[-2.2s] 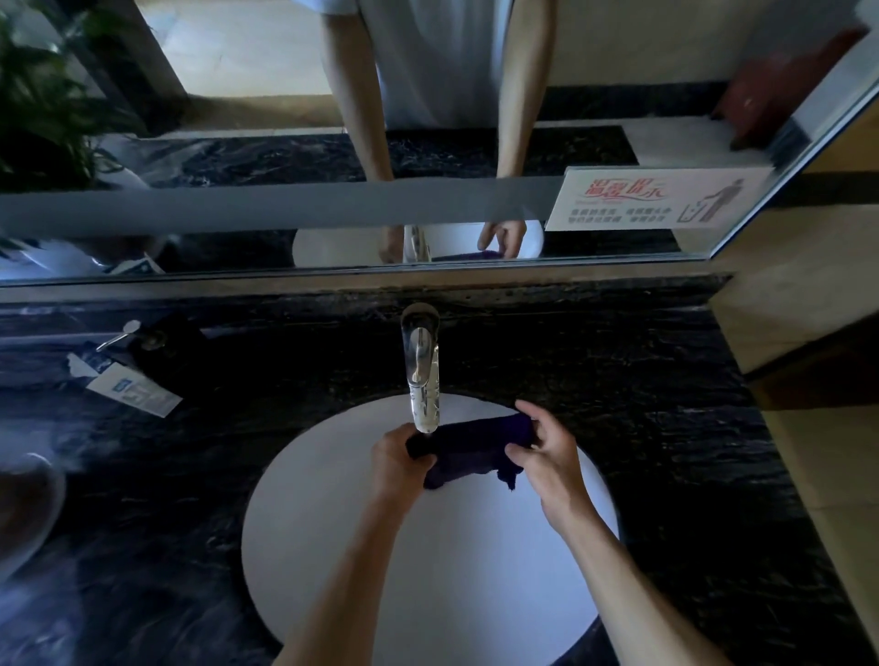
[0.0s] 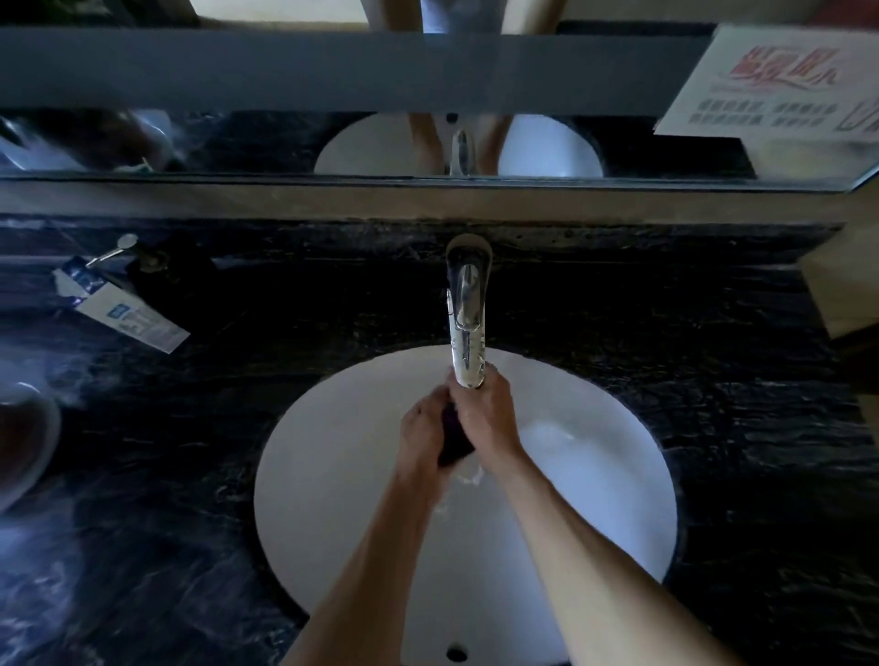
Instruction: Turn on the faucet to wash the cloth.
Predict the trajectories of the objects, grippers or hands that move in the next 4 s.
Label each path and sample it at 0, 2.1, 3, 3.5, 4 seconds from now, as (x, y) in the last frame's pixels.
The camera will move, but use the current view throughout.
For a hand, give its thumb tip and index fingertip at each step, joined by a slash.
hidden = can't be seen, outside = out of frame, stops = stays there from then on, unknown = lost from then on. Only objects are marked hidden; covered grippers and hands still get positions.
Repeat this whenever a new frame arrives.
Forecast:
purple cloth: (455, 435) (456, 443) (505, 408) (458, 411) (455, 434)
left hand: (442, 395)/(452, 399) (444, 393)/(460, 402) (453, 394)/(473, 394) (421, 370)/(440, 383) (444, 386)/(459, 393)
right hand: (451, 376)/(457, 383) (442, 365)/(454, 389) (553, 378)/(532, 377) (467, 398)/(460, 370) (452, 381)/(457, 392)

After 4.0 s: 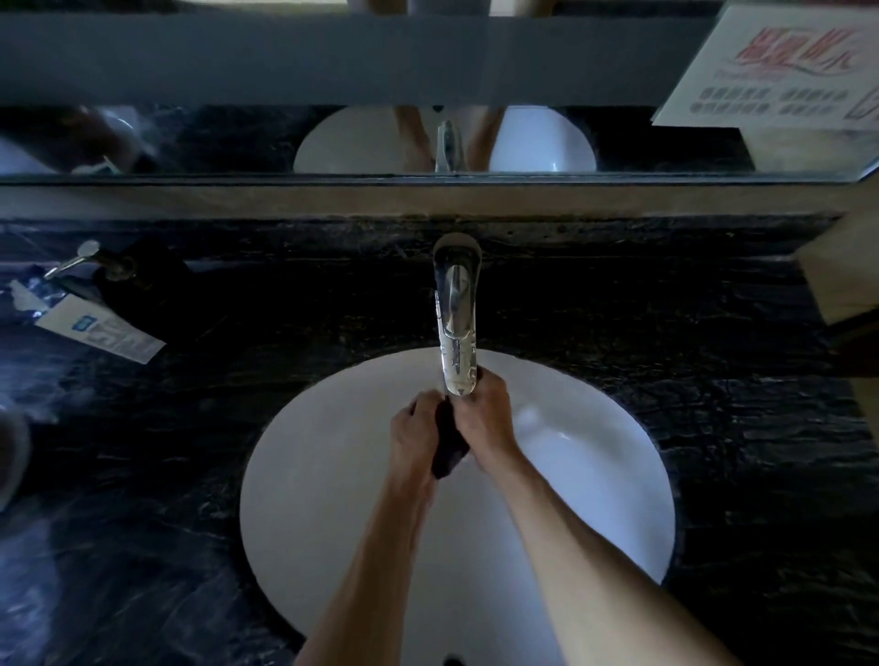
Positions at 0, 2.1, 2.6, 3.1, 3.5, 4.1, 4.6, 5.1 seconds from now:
purple cloth: (448, 439) (467, 419) (442, 406) (437, 415) (466, 426) (442, 413) (469, 420) (459, 419)
left hand: (435, 390)/(451, 396) (414, 403)/(428, 394) unknown
right hand: (444, 383)/(448, 395) (506, 390)/(488, 389) (414, 399)/(435, 380) (488, 363)/(462, 384) (537, 386)/(486, 395) (491, 379)/(474, 383) (497, 398)/(471, 393) (502, 434)/(490, 409)

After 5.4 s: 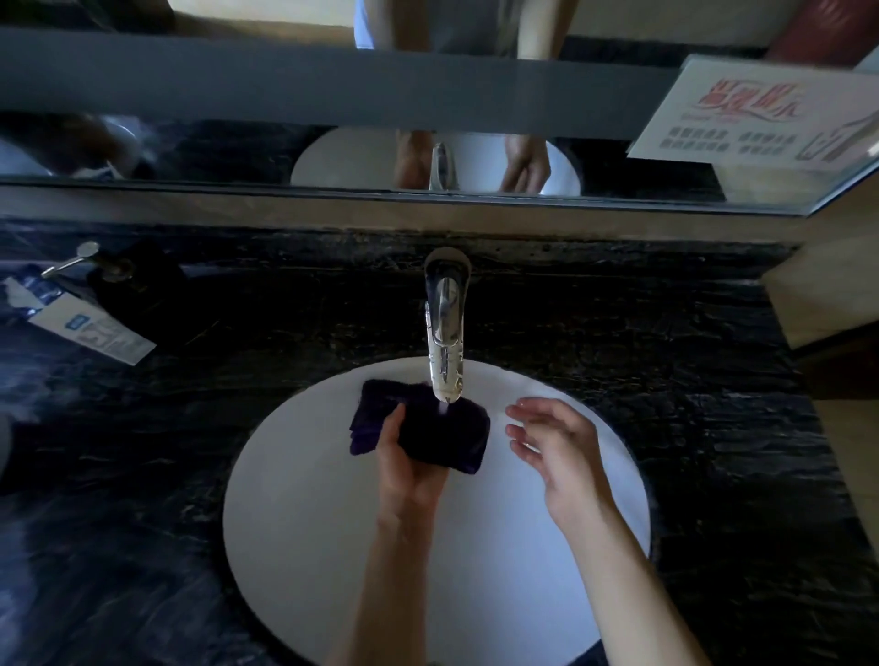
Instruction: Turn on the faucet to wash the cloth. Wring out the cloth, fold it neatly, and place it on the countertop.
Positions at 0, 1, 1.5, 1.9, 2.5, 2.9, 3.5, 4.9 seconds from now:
purple cloth: (423, 427) (431, 420) (433, 420) (431, 421) (421, 460) (407, 484) (479, 485) (494, 506)
left hand: (412, 404)/(435, 392) (420, 386)/(459, 374) (420, 386)/(465, 376) (420, 389)/(459, 384) (395, 436)/(428, 423) (392, 463)/(406, 446) (469, 531)/(464, 439) (526, 552)/(523, 529)
right hand: (524, 426)/(513, 409) (450, 344)/(446, 366) (461, 366)/(454, 384) (451, 366)/(447, 387) (484, 443)/(455, 451) (459, 500)/(450, 473) (493, 459)/(453, 450) (467, 477)/(487, 485)

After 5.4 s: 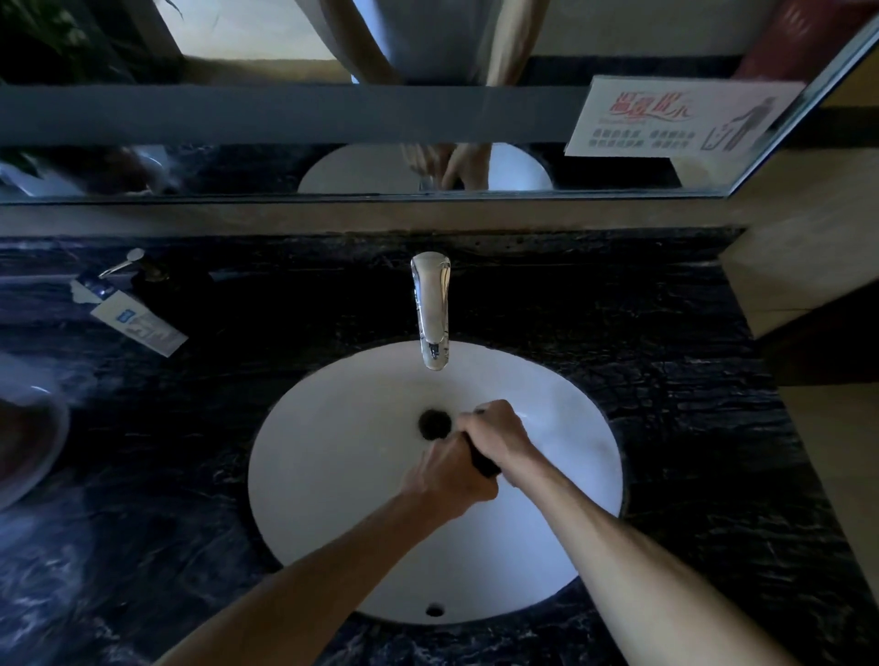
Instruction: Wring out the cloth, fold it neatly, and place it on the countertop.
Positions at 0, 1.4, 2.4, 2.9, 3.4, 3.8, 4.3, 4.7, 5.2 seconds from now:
purple cloth: (481, 453) (492, 445) (460, 483) (633, 526) (814, 561) (817, 534) (824, 550) (798, 575) (790, 579)
left hand: (487, 478)/(487, 458) (494, 445)/(483, 432) (463, 464)/(450, 446) (571, 488)/(590, 480) (755, 556)/(721, 511) (763, 559)/(753, 547) (760, 588)/(744, 583) (735, 625)/(729, 641) (715, 524)/(679, 498)
right hand: (461, 425)/(476, 430) (489, 386)/(484, 422) (467, 486)/(458, 458) (697, 515)/(714, 530) outside/(870, 531) outside/(866, 534) (857, 571)/(850, 535) (865, 619)/(859, 610) (824, 520)/(819, 507)

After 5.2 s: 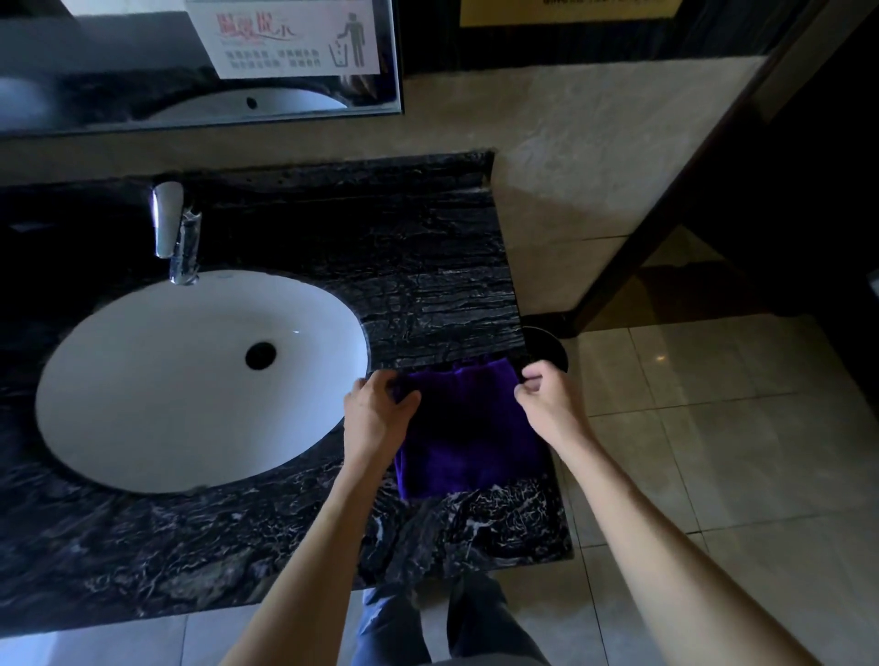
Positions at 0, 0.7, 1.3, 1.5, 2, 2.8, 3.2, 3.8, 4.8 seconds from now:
purple cloth: (466, 428) (468, 430) (451, 355) (447, 318) (451, 314) (449, 415) (451, 421) (446, 434) (456, 400)
left hand: (416, 394)/(399, 378) (420, 400)/(408, 391) (411, 325)/(399, 315) (411, 289)/(399, 283) (394, 301)/(400, 284) (394, 525)/(400, 514) (414, 509)/(397, 502) (410, 460)/(410, 455) (399, 314)/(399, 298)
right hand: (517, 386)/(522, 379) (491, 378)/(508, 365) (488, 317)/(496, 310) (489, 286)/(493, 283) (510, 283)/(508, 276) (527, 493)/(525, 502) (522, 500)/(539, 502) (452, 394)/(398, 388) (516, 298)/(516, 306)

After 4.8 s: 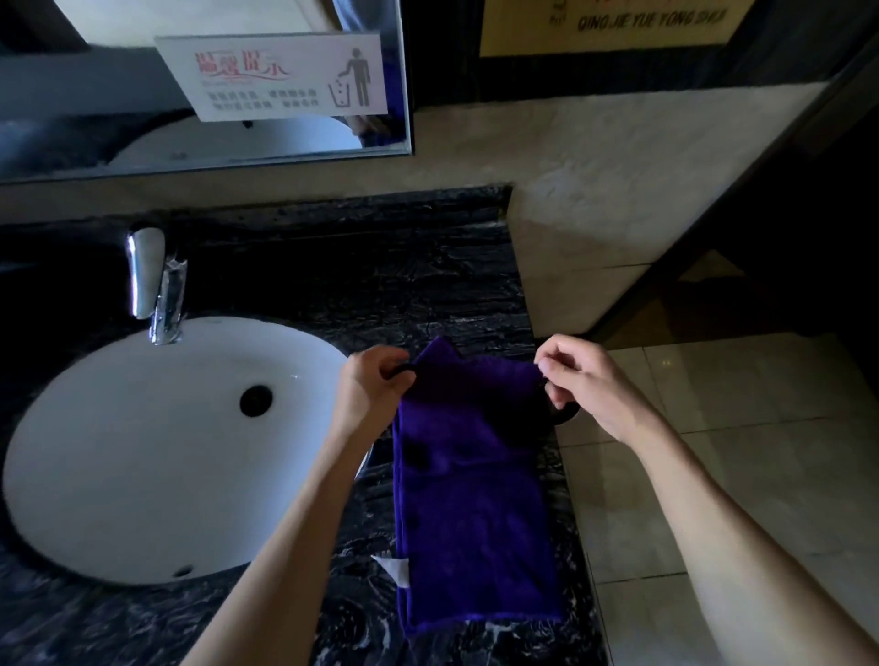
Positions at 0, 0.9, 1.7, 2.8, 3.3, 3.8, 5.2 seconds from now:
purple cloth: (474, 488) (476, 464) (469, 451) (465, 439) stops
left hand: (407, 376)/(407, 357) (414, 340)/(416, 331) (391, 336)/(393, 326) (438, 364)/(427, 330) (451, 481)/(431, 428) (406, 544)/(385, 550) (398, 331)/(394, 303)
right hand: (540, 362)/(540, 373) (529, 347)/(520, 329) (521, 340)/(521, 340) (473, 344)/(485, 311) (483, 457)/(503, 407) (520, 503)/(538, 457) (512, 301)/(509, 285)

